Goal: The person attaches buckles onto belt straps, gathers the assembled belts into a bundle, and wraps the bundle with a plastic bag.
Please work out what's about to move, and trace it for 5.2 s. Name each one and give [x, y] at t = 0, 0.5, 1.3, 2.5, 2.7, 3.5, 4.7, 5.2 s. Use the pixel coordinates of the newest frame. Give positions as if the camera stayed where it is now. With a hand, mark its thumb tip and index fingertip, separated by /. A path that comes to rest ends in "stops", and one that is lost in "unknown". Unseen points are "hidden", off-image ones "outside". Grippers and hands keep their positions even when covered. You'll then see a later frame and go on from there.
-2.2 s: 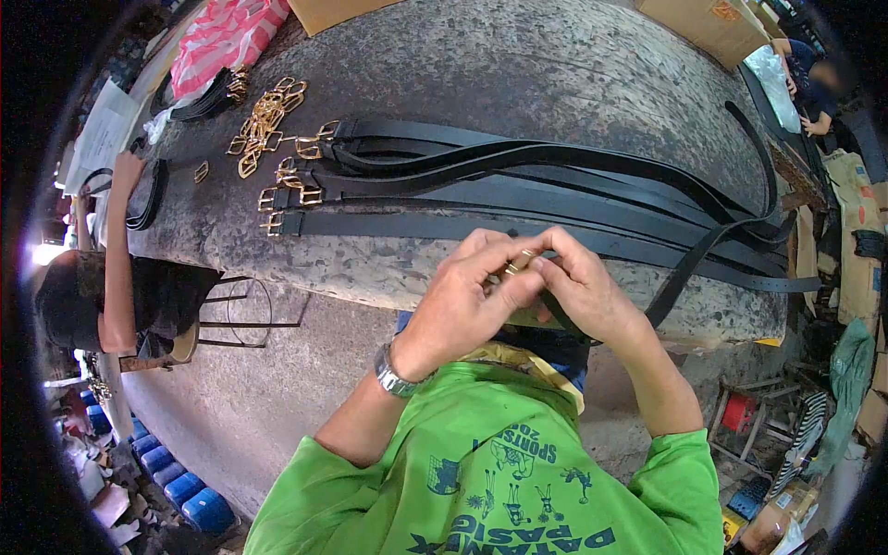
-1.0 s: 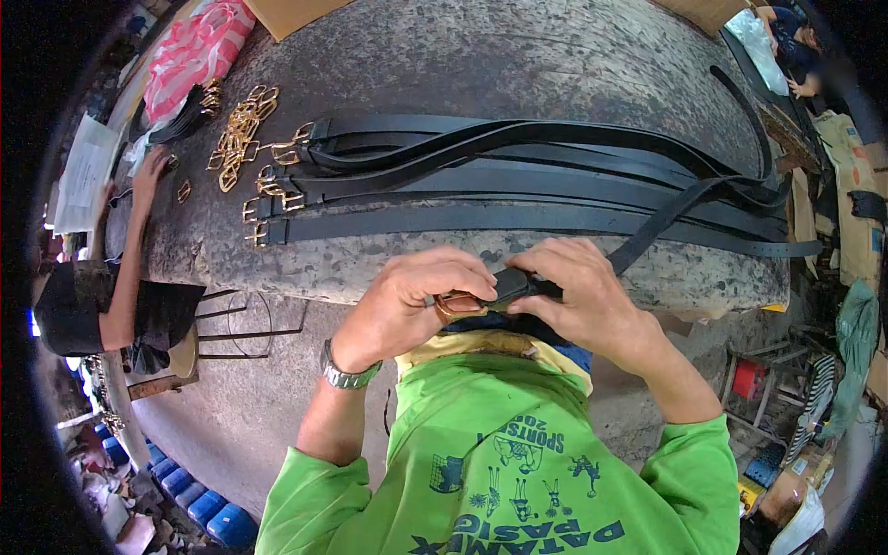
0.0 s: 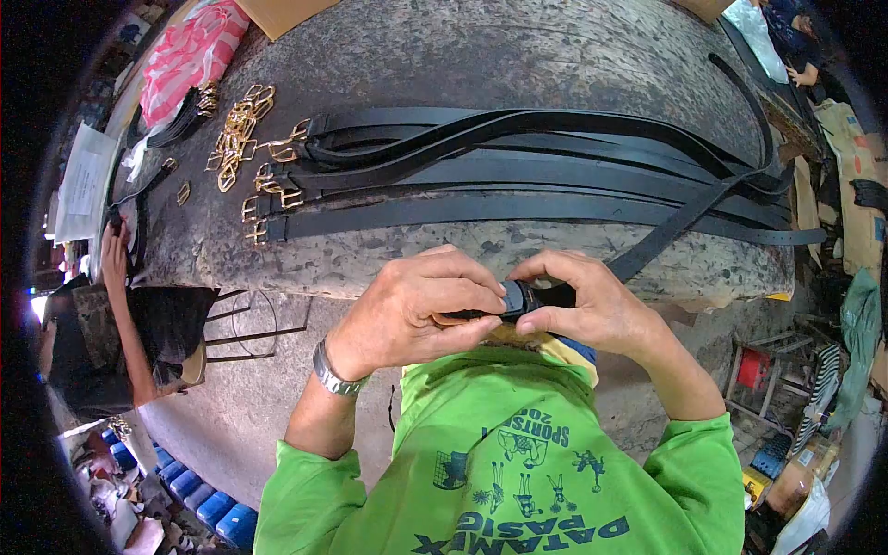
black belt with gold buckle: [680, 221] [676, 223] [684, 227] [652, 178] [645, 171] [611, 159] hidden hidden
bundle of black belts with gold buckles: [520, 166] [520, 166] [520, 166] [520, 166] [520, 166] [520, 166] [546, 174] [550, 186]
left hand: [484, 323]/[497, 306] [487, 326]/[494, 309] [491, 313]/[496, 291] [472, 268]/[469, 256] [469, 272]/[466, 255] [406, 242]/[368, 140] [417, 230]/[452, 184] [423, 249]/[421, 194]
right hand: [519, 328]/[516, 280] [510, 339]/[506, 286] [504, 325]/[509, 285] [507, 263]/[508, 252] [489, 266]/[486, 250] [593, 217]/[624, 164] [573, 197]/[559, 176] [557, 230]/[550, 188]

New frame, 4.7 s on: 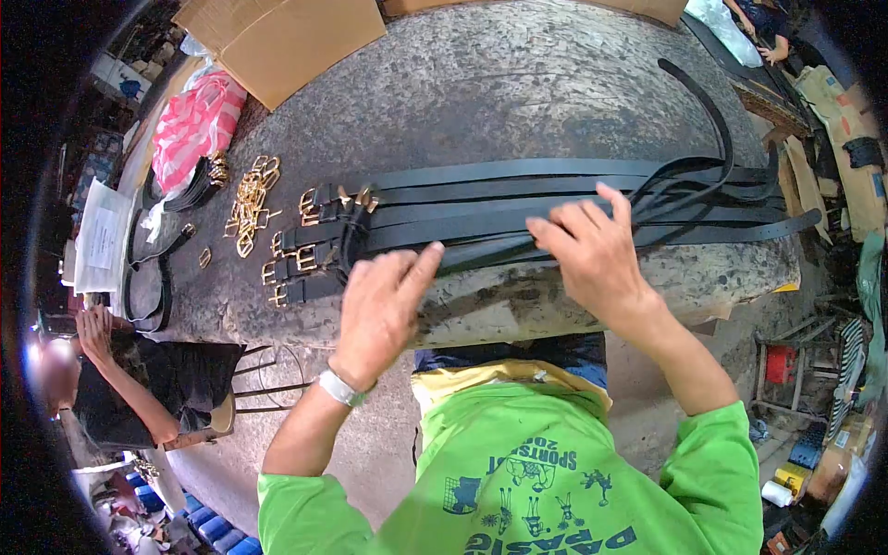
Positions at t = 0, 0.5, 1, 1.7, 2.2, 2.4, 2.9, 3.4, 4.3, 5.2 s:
bundle of black belts with gold buckles: [520, 222] [530, 230] [530, 233] [524, 221] [537, 228] [539, 238] [544, 231] [537, 230] [538, 226] [597, 195]
left hand: [414, 286]/[438, 244] [424, 301]/[416, 252] [417, 300]/[398, 257] [440, 280]/[426, 235] [445, 293]/[451, 256] [457, 287]/[456, 250] [488, 218]/[482, 191] [484, 214]/[473, 204] [468, 193]/[459, 180] [499, 229]/[478, 185]
right hand: [549, 238]/[532, 221] [543, 269]/[529, 232] [538, 267]/[527, 230] [541, 249]/[540, 203] [541, 257]/[540, 210] [544, 272]/[532, 227] [540, 263]/[538, 225] [537, 253]/[536, 211] [537, 253]/[537, 212] [532, 224]/[534, 192]

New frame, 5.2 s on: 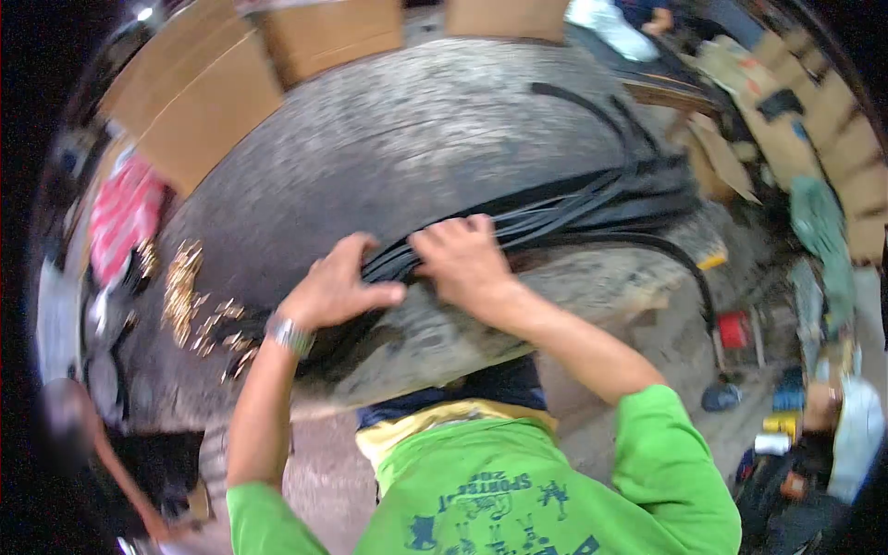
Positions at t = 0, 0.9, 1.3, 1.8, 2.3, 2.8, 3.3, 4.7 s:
bundle of black belts with gold buckles: [479, 233] [507, 231] [464, 216] [458, 231] [419, 256] [412, 259] stops
left hand: [392, 285]/[369, 247] [365, 276]/[348, 245] [368, 273]/[350, 243] [453, 260]/[437, 228] [316, 346]/[293, 320] [297, 350]/[274, 327] [287, 338]/[268, 333] [318, 294]/[298, 290]
right hand: [425, 273]/[420, 244] [642, 293]/[654, 281] [628, 184]/[639, 168] [493, 244]/[477, 201] [381, 324]/[357, 296] [373, 313]/[359, 313] [365, 318]/[348, 312] [389, 326]/[375, 326]

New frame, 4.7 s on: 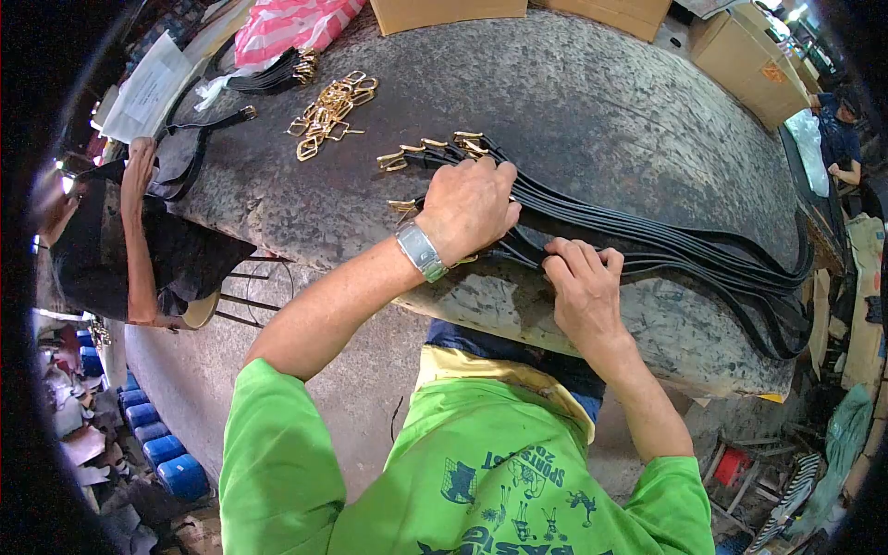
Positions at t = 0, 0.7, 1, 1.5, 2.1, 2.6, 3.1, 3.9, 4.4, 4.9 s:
bundle of black belts with gold buckles: [627, 241] [620, 247] [618, 248] [622, 237] [628, 233] [624, 242] [625, 237] [624, 238] [621, 238] [644, 217]
left hand: [513, 203]/[495, 186] [409, 185]/[410, 169] [440, 200]/[440, 181] [472, 227]/[472, 219] [430, 195]/[425, 183] [429, 189]/[434, 177] [410, 167]/[414, 159] [469, 157]/[468, 147] [467, 141]/[473, 120] [543, 236]/[540, 189]
right hand: [560, 276]/[552, 268] [532, 280]/[512, 259] [504, 290]/[483, 268] [518, 258]/[498, 236] [521, 238]/[506, 214] [510, 262]/[490, 242] [513, 240]/[494, 207] [507, 244]/[501, 207] [509, 243]/[502, 210] [582, 221]/[597, 175]

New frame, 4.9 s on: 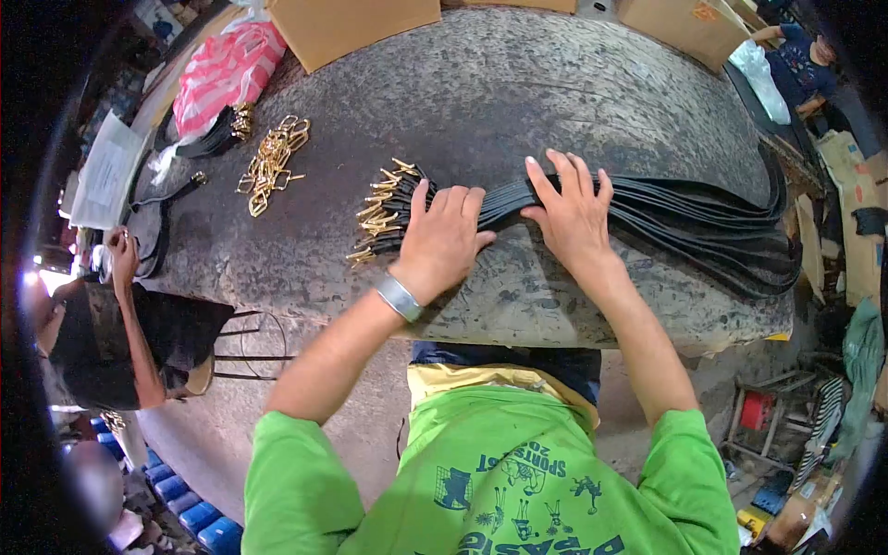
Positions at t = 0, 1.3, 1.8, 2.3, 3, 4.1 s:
bundle of black belts with gold buckles: [590, 193] [666, 204] [608, 203] stops
clear plastic bag: hidden [687, 369] [718, 312] [625, 251] [616, 392] [612, 325]
left hand: [492, 237]/[478, 191] [527, 203]/[525, 153] [569, 254]/[573, 184] [604, 316]/[603, 281] [606, 394]/[628, 344] [508, 280]/[520, 256]
right hand: [529, 213]/[531, 163] [686, 391]/[684, 382] [697, 360]/[703, 344] [607, 299]/[607, 281] [640, 416]/[642, 408] [616, 315]/[606, 293]

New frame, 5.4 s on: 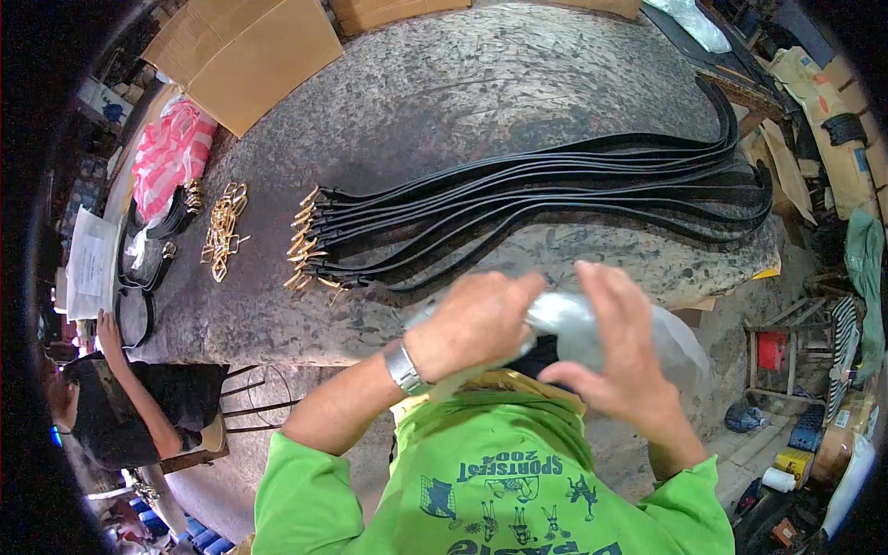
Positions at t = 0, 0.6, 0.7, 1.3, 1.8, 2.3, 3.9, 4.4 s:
bundle of black belts with gold buckles: [527, 183] [554, 177] [552, 177] [554, 146] [562, 166] [609, 175] [597, 180] [597, 180]
clear plastic bag: [576, 322] [602, 285] [588, 283] [578, 253] [578, 245] [587, 267] [553, 163] [499, 144]
left hand: [515, 316]/[522, 300] [484, 221]/[454, 157] [481, 218]/[448, 169] [479, 181]/[438, 156] [486, 213]/[463, 147] [498, 214]/[488, 163] [541, 211]/[534, 134] [513, 168]/[529, 183]
right hand: [559, 349]/[578, 267] [626, 305]/[628, 262] [607, 305]/[618, 255] [498, 189]/[512, 163] [490, 191]/[502, 158] [495, 213]/[506, 211] [578, 94]/[570, 82] [503, 238]/[521, 195]

